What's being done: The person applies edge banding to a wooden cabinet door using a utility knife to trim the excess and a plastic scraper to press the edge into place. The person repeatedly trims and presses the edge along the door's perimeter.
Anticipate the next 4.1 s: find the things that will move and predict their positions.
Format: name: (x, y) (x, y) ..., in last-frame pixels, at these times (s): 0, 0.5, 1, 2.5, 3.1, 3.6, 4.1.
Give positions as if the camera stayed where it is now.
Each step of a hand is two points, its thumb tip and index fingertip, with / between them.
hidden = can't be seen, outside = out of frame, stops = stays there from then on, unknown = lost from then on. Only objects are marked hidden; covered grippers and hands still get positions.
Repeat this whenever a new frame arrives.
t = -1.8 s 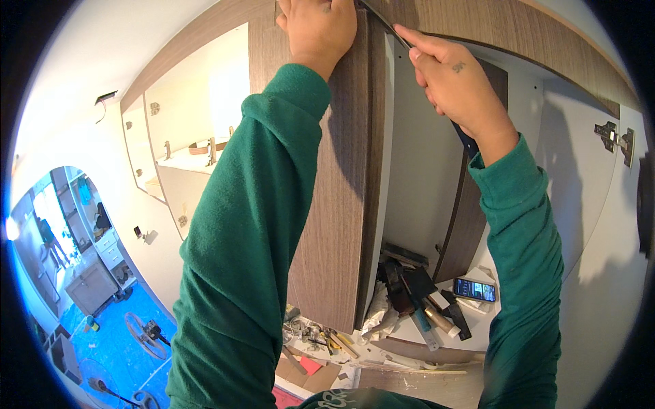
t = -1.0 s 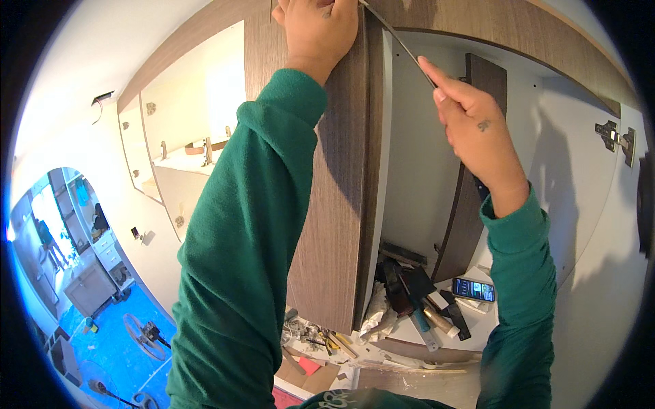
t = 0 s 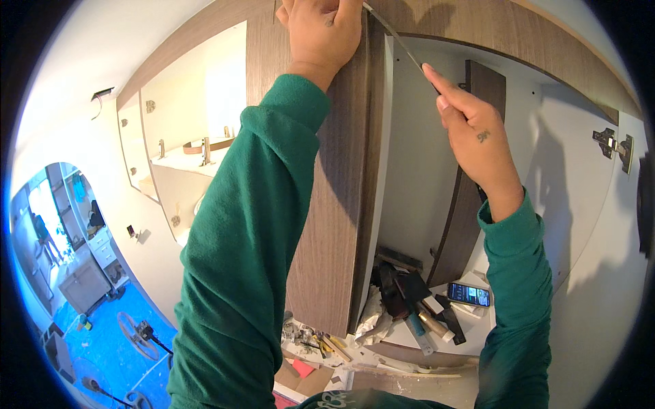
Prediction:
metal hand file with dark blue handle: (432, 84) (400, 43) (439, 86) (425, 335) (423, 340) (423, 342) (449, 307)
left hand: outside outside outside outside/(348, 7) outside/(350, 4) outside/(355, 4) (364, 25)/(352, 4)
right hand: (438, 99)/(425, 67) (406, 51)/(387, 29) (451, 110)/(437, 76) (431, 340)/(427, 324) (428, 344)/(425, 329) (429, 347)/(426, 331) (453, 315)/(448, 296)

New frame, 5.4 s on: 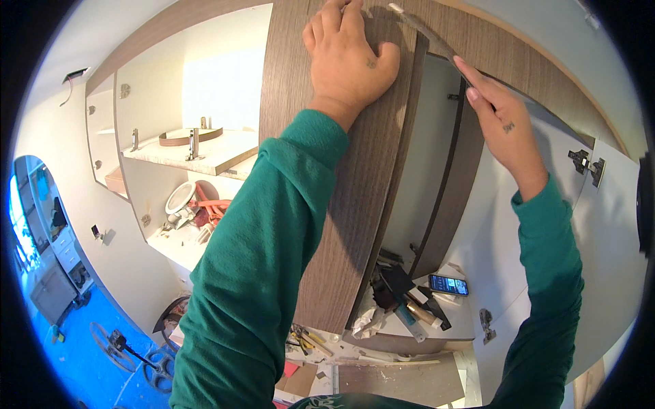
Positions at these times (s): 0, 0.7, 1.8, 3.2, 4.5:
metal hand file with dark blue handle: (462, 73) (435, 87) (429, 93) (442, 105) (424, 84)
right hand: (470, 88)/(458, 57) (434, 80)/(428, 52) (429, 97)/(425, 61) (437, 112)/(438, 80) (423, 89)/(421, 59)

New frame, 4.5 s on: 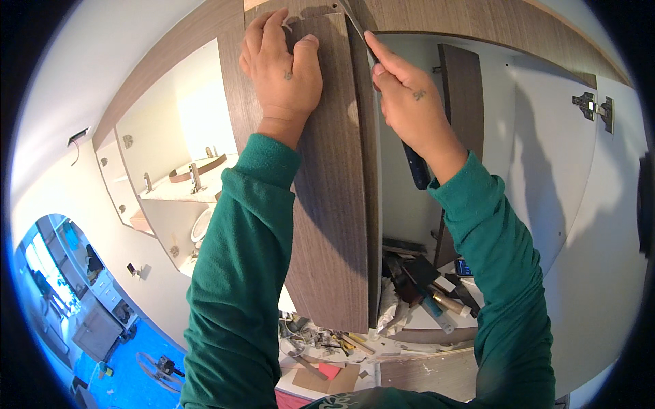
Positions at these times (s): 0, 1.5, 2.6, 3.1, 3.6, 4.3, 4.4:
metal hand file with dark blue handle: (379, 67) (379, 98) (393, 60) (388, 59) (394, 52) (395, 65) (392, 61)
right hand: (378, 72)/(369, 43) (379, 109)/(377, 77) (386, 60)/(383, 35) (377, 67)/(367, 42) (380, 63)/(366, 39) (392, 70)/(383, 49) (390, 67)/(382, 42)

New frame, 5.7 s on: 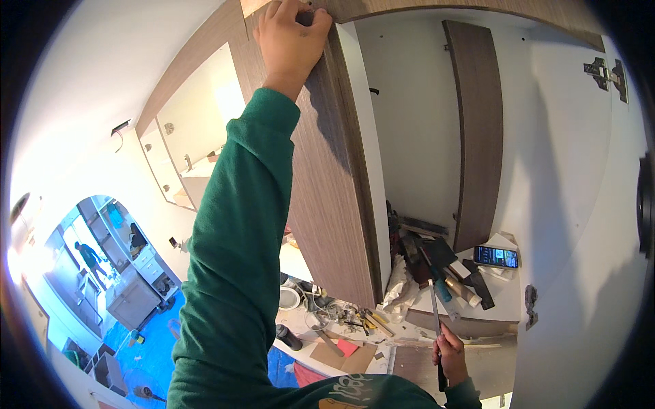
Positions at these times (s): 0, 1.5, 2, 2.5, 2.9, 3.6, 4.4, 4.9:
metal hand file with dark blue handle: (438, 329) (432, 335) stops
left hand: (319, 11)/(305, 14) (293, 2)/(291, 11) (292, 4)/(293, 12) (297, 2)/(293, 16) (305, 7)/(299, 17) (305, 4)/(293, 16) (314, 19)/(302, 7) (323, 37)/(315, 13)
right hand: (442, 336)/(439, 321) (436, 339)/(431, 328) stops

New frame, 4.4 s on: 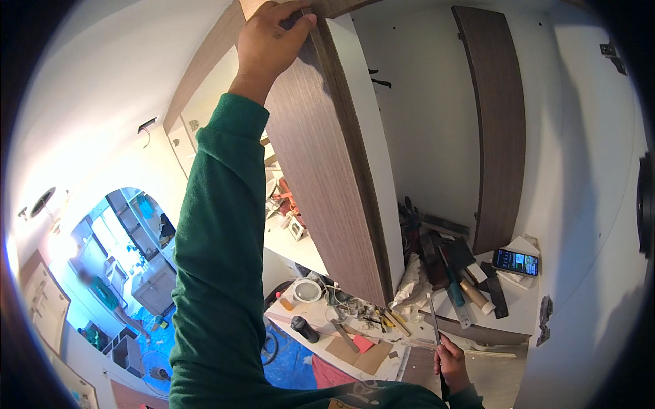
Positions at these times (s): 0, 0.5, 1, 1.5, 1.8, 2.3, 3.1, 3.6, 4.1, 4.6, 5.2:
metal hand file with dark blue handle: (438, 342) (441, 341) (447, 335) (450, 263) (467, 268) (392, 75) (347, 56) (372, 98) (338, 61) (355, 54) (357, 53)
left hand: (310, 16)/(299, 5) (320, 33)/(312, 10) (415, 245)/(413, 205) (343, 396)/(387, 352) (249, 292)/(297, 226) (295, 45)/(281, 23) (293, 49)/(277, 27) stops
right hand: (440, 347)/(437, 335) (443, 347)/(440, 335) (445, 342)/(440, 339) (446, 327)/(444, 311) (459, 302)/(461, 276) (394, 91)/(389, 54) (355, 68)/(341, 31) (371, 124)/(372, 83) (346, 85)/(336, 47) (367, 76)/(349, 38) (370, 77)/(353, 36)

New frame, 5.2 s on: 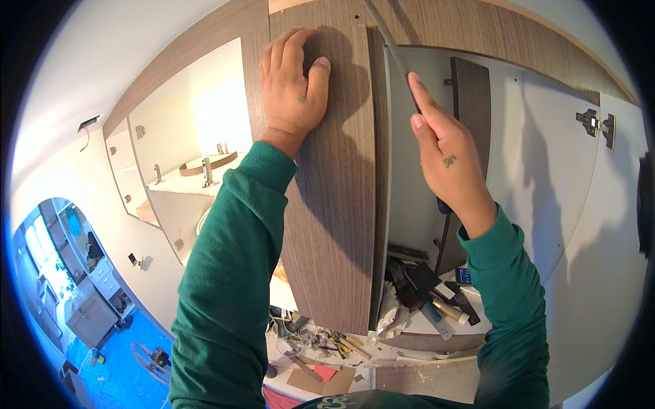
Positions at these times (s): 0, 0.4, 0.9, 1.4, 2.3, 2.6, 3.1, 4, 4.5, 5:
metal hand file with dark blue handle: (412, 92) (423, 152) (448, 169) (406, 94) (386, 84) (386, 86) (397, 103) (393, 117) (386, 80) (393, 94)
left hand: (322, 61)/(310, 33) (333, 61)/(323, 28) (372, 28)/(356, 26) (350, 25)/(358, 24) (359, 5)/outside outside outside outside outside outside
right hand: (417, 118)/(414, 75) (420, 178)/(424, 137) (445, 185)/(447, 145) (409, 106)/(407, 80) (385, 94)/(386, 68) (385, 95)/(387, 67) (393, 111)/(395, 79) (391, 124)/(393, 92) (384, 90)/(387, 61) (389, 106)/(396, 73)

